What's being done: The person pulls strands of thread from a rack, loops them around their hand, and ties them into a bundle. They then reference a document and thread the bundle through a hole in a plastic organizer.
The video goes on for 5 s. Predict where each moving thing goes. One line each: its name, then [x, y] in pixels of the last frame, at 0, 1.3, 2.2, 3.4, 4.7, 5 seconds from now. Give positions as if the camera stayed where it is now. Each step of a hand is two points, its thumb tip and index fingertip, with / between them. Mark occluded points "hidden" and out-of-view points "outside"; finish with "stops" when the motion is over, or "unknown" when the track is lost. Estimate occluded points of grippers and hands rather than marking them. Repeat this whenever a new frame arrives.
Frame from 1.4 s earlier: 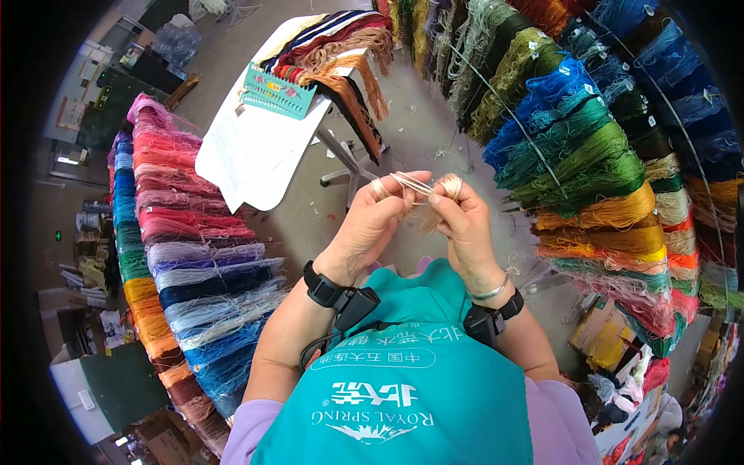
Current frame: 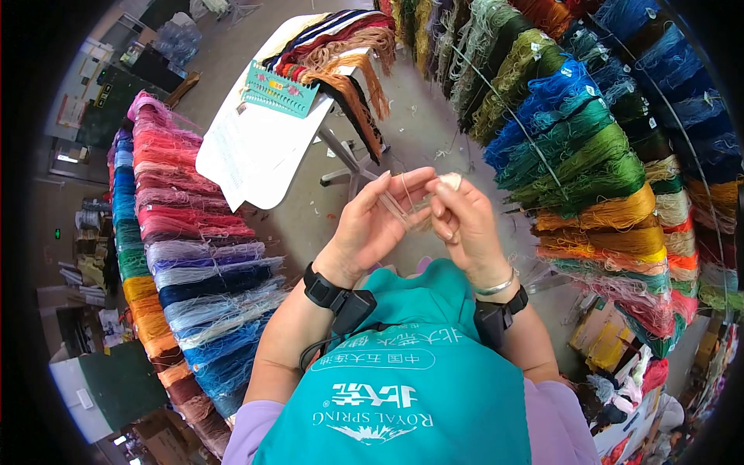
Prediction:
peach thread bundle: [446, 185] [441, 192] [446, 190] [441, 190] [432, 190] [429, 176]
left hand: [386, 171]/[430, 173] [392, 174]/[441, 178] [397, 173]/[443, 177] [408, 188]/[443, 173] [400, 191]/[432, 172] [368, 189]/[401, 176]
right hand: [443, 187]/[435, 191] [423, 204]/[425, 208] [433, 195]/[435, 202] [426, 201]/[425, 202] [417, 197]/[416, 200] [423, 182]/[423, 188]

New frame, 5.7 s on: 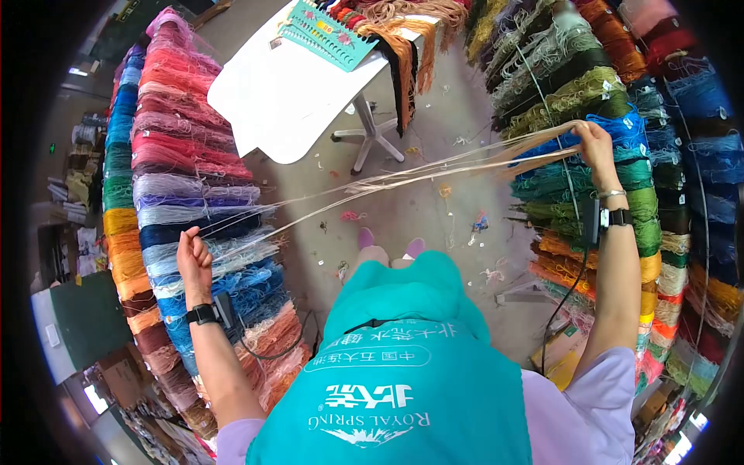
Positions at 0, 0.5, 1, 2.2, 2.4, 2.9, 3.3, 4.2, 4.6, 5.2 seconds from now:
peach thread bundle: [546, 139] [538, 117] [421, 99] [295, 117] [293, 80] [299, 83] [364, 52] hidden hidden outside
teal plastic organizer with threads: [329, 36] [329, 36] [329, 36] [329, 36] [329, 36] [329, 36] [329, 36] outside outside [354, 16]
loose peach thread strands: [250, 227] [275, 221] [294, 165] [168, 150] [233, 114] [252, 98] [254, 114] [231, 27] outside [230, 120]
left hand: [182, 232]/[196, 227] [169, 221]/[179, 205] [316, 143]/[316, 88] [206, 130]/[205, 125] [275, 96]/[275, 90] [301, 86]/[300, 88] [221, 96]/[239, 88] [189, 44]/[200, 34] outside [322, 28]/[330, 32]
right hand: [576, 124]/[571, 130] [559, 95]/[561, 103] [443, 88]/[444, 96] [434, 107]/[411, 80] [313, 101]/[285, 36] [311, 84]/[297, 65] [360, 56]/[359, 61] unknown

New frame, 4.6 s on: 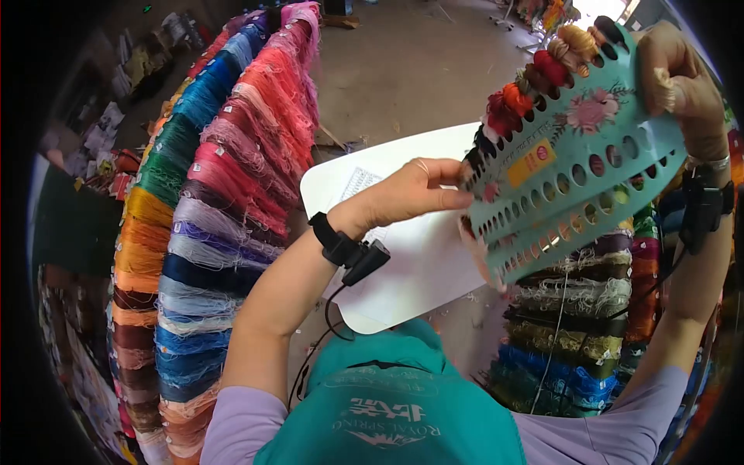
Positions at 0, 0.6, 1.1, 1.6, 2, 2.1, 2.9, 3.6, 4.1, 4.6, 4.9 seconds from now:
peach thread bundle: [663, 87] [547, 253] [497, 286] [549, 236] [593, 126] [615, 111] [529, 241] [530, 249] [534, 259] [521, 290] [510, 314]
teal plastic organizer with threads: [564, 157] [478, 219] [488, 220] [573, 138] [536, 74] [535, 69] [491, 246] [483, 247] [486, 253] [493, 251] [493, 251]
loose peach thread strands: [421, 169] [327, 263] [354, 253] hidden hidden hidden [358, 259] [358, 270] [368, 275] [376, 287] [384, 284]
left hand: [466, 204]/[479, 189] [455, 240]/[457, 241] [468, 252]/[475, 235] [421, 212]/[436, 210] [390, 211]/[402, 216] [390, 210]/[405, 216] [449, 288]/[452, 291] [437, 276]/[429, 281] [445, 280]/[438, 283] [467, 303]/[462, 305] [470, 292]/[464, 293]
right hand: [660, 92]/[655, 87] [593, 177]/[595, 191] [511, 245]/[500, 245] [602, 122]/[583, 116] unknown

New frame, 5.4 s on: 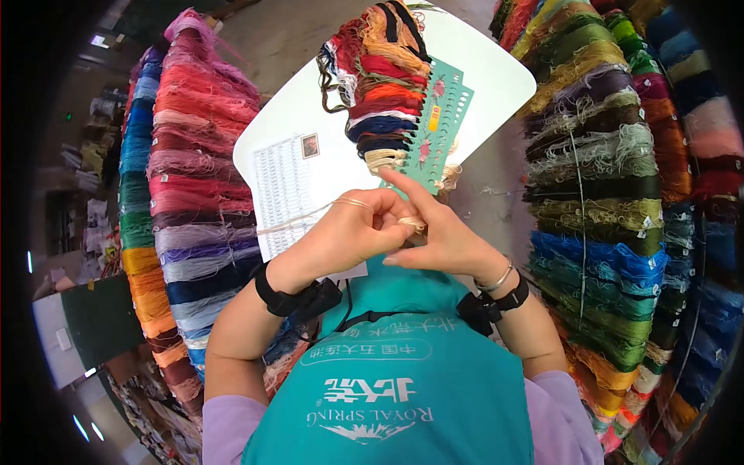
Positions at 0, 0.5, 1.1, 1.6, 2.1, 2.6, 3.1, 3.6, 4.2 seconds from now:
peach thread bundle: [412, 226] [381, 218] [387, 181] [390, 179] [392, 181] [388, 187] [362, 180] [362, 173] [359, 167]
loose peach thread strands: [296, 220] [277, 223] [282, 222] [284, 222] [264, 226] [269, 220] [261, 220] [254, 220] [253, 218]
left hand: [407, 229]/[405, 227] [381, 217]/[379, 220] [386, 192]/[392, 185] [390, 186]/[391, 184] [390, 191]/[391, 197] [367, 187]/[362, 189] [342, 173]/[342, 181] [354, 171]/[358, 178] [344, 159]/[367, 165]
right hand: [394, 262]/[386, 176] [387, 227]/[381, 210] [394, 186]/[395, 181] [397, 190]/[397, 181] [399, 191]/[401, 187] [390, 195]/[396, 183] [384, 189]/[395, 182] [371, 185]/[397, 181] [373, 182]/[398, 180]

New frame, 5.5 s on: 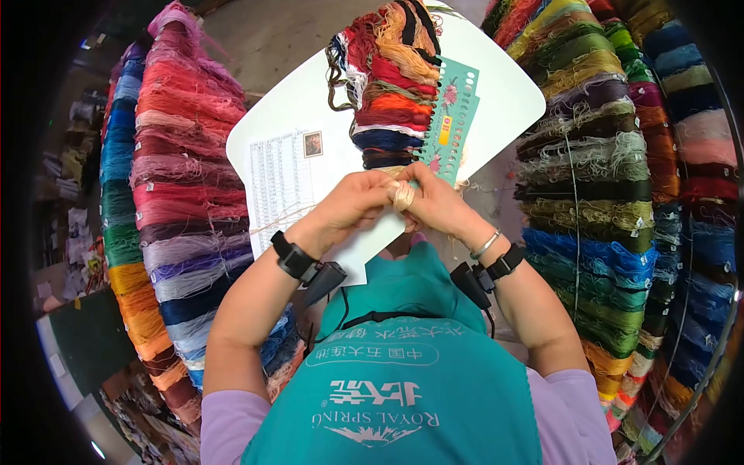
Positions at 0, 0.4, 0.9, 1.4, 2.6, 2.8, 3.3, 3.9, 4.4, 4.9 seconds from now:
peach thread bundle: [400, 194] [338, 186] [307, 177] [316, 177] [316, 195] [310, 197] [311, 199] [347, 200] [311, 200] [311, 205]
teal plastic organizer with threads: [446, 130] [437, 132] [432, 143] [429, 145] [431, 140] [428, 140] [422, 140] stops
loose peach thread strands: [279, 220] [252, 211] [227, 203] hidden hidden hidden hidden hidden hidden hidden
left hand: [396, 194]/[398, 193] [239, 173]/[251, 170] [212, 163]/[219, 165] [343, 203]/[350, 186] [365, 200]/[362, 199] [362, 209]/[356, 208] [366, 206]/[360, 200] [330, 202]/[333, 195] [375, 210]/[374, 197] [375, 207]/[376, 199]
right hand: [388, 193]/[402, 187] [387, 190]/[404, 188] [403, 208]/[404, 190] [398, 208]/[403, 200] [414, 204]/[411, 198] [408, 197]/[406, 196] [405, 207]/[401, 192] stops

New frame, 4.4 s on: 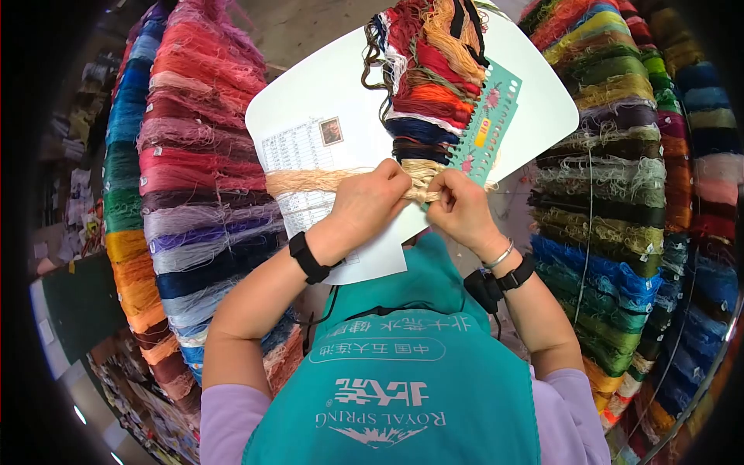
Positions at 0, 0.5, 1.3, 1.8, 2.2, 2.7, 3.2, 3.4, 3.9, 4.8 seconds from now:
peach thread bundle: [331, 181] [331, 186] [379, 196] [386, 178] [319, 174] [380, 174] [306, 190] [302, 188] [339, 172] [339, 172]
teal plastic organizer with threads: [484, 133] [489, 135] [492, 129] [494, 123] [494, 123] [470, 119] stops
printed paper sheet: [330, 205] [330, 205] [330, 205] [330, 205] [330, 205] [330, 205] [322, 211] [321, 202] [345, 111] [368, 116]
loose peach thread strands: hidden hidden hidden hidden hidden hidden hidden hidden [151, 229] [522, 341]
left hand: [404, 201]/[404, 188] [403, 198]/[405, 189] [389, 197]/[382, 190] [368, 171]/[369, 163] [394, 173]/[399, 165] [376, 143]/[382, 140] [380, 192]/[384, 180] [374, 195]/[378, 179] [62, 267]/[63, 242] [521, 339]/[545, 318]
right hand: [437, 204]/[435, 191] [434, 203]/[432, 191] [421, 202]/[417, 191] [423, 202]/[423, 186] [418, 201]/[427, 180] [372, 237]/[364, 218] [320, 135]/[316, 107] [331, 123]/[334, 106] [398, 59]/[404, 43] [541, 345]/[533, 317]

